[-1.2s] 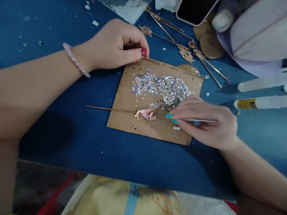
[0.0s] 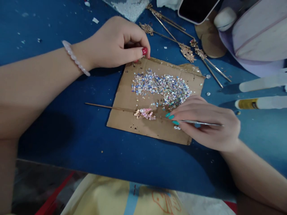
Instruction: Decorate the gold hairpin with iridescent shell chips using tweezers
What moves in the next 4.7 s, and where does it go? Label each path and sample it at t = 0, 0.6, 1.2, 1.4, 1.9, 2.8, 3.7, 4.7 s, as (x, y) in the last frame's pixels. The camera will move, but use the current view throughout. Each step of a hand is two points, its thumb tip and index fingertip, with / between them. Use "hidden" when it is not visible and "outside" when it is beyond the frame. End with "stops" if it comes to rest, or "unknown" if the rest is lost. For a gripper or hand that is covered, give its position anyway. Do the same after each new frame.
metal tweezers: (193, 122) (193, 121) (190, 126) (191, 127) (191, 129) (190, 126) (176, 104) (178, 98)
gold hairpin with pink shell chips: (136, 112) (136, 112) (136, 113) (136, 114) (136, 115) (137, 113) (137, 105) (137, 104)
left hand: (143, 53)/(146, 59) (148, 50)/(147, 57) (120, 106)/(132, 119) (116, 104)/(127, 117) (118, 109)/(123, 114) (121, 111)/(127, 116) (123, 101)/(130, 102) (125, 100)/(132, 94)
right hand: (175, 117)/(171, 123) (175, 119)/(171, 123) (173, 121)/(169, 125) (172, 122)/(168, 125) (172, 124)/(168, 127) (171, 121)/(168, 125) (176, 103)/(166, 103) (178, 97)/(167, 95)

